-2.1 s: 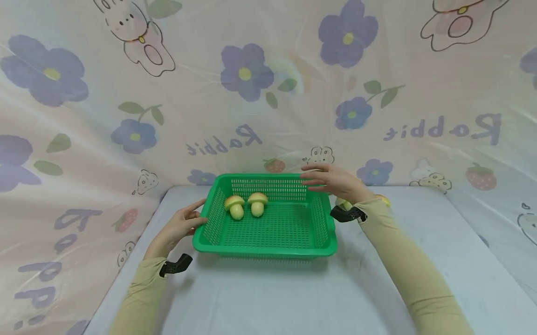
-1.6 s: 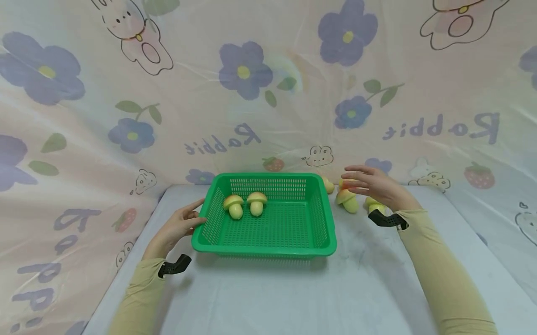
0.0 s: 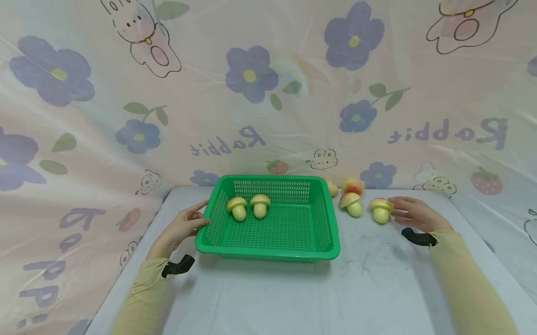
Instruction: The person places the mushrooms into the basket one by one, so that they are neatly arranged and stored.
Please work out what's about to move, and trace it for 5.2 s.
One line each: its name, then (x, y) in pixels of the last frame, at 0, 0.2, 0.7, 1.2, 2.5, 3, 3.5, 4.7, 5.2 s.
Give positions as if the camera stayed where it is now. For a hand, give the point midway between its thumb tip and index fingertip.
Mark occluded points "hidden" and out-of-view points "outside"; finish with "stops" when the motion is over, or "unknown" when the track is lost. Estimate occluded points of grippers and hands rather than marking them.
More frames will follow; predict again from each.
yellow toy mushroom: (381, 210) (381, 210) (380, 211) (380, 211) (370, 204) (347, 193) (318, 191) (287, 190) (284, 196)
right hand: (395, 202) (392, 202) (387, 201) (386, 203) (377, 194) (354, 184) (323, 179) (289, 182) (285, 189)

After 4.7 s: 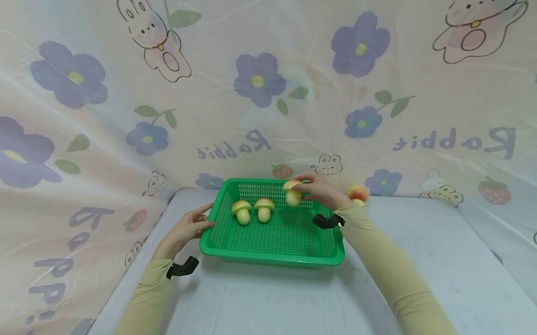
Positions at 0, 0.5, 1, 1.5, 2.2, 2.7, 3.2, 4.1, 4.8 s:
yellow toy mushroom: (294, 192) (290, 198) (289, 204) (288, 207) (286, 212) stops
right hand: (294, 186) (289, 192) (289, 197) (287, 202) (285, 206) (286, 205) (291, 204) (289, 203) (293, 201)

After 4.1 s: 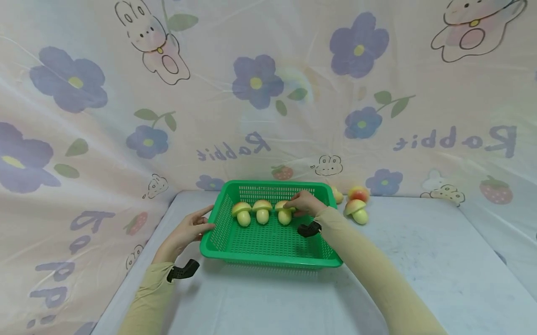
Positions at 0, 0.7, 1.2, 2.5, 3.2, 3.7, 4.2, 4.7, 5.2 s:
right hand: (289, 204) (293, 202) (298, 195) (342, 181) (368, 191) (374, 198) (372, 203) (365, 205) (360, 207)

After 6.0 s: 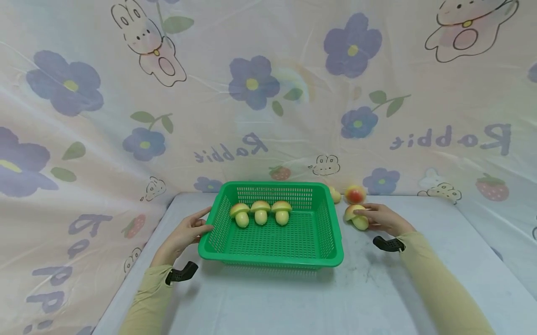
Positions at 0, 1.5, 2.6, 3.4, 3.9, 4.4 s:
yellow toy mushroom: (357, 217) (361, 222) (368, 214) (358, 204) (347, 197) (330, 192)
right hand: (359, 212) (365, 216) (374, 208) (365, 197) (350, 190) (333, 185)

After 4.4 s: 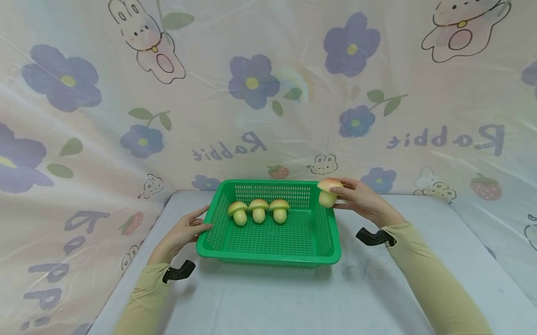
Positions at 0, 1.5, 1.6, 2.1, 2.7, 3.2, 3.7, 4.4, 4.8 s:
yellow toy mushroom: (329, 192) (276, 203) (274, 205) (261, 209) (252, 219) (249, 226) (247, 232) (245, 236) (241, 236)
right hand: (332, 185) (277, 197) (274, 199) (261, 203) (248, 214) (248, 222) (249, 227) (244, 230) (240, 230)

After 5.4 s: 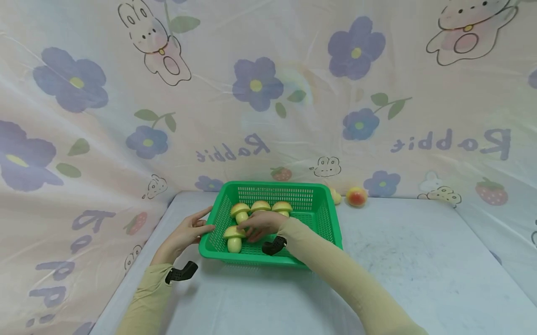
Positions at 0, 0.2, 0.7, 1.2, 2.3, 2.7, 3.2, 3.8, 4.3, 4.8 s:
right hand: (240, 231) (241, 228) (254, 224) (261, 218) (326, 184) (351, 182) (365, 184) (373, 186) (370, 189) (367, 192)

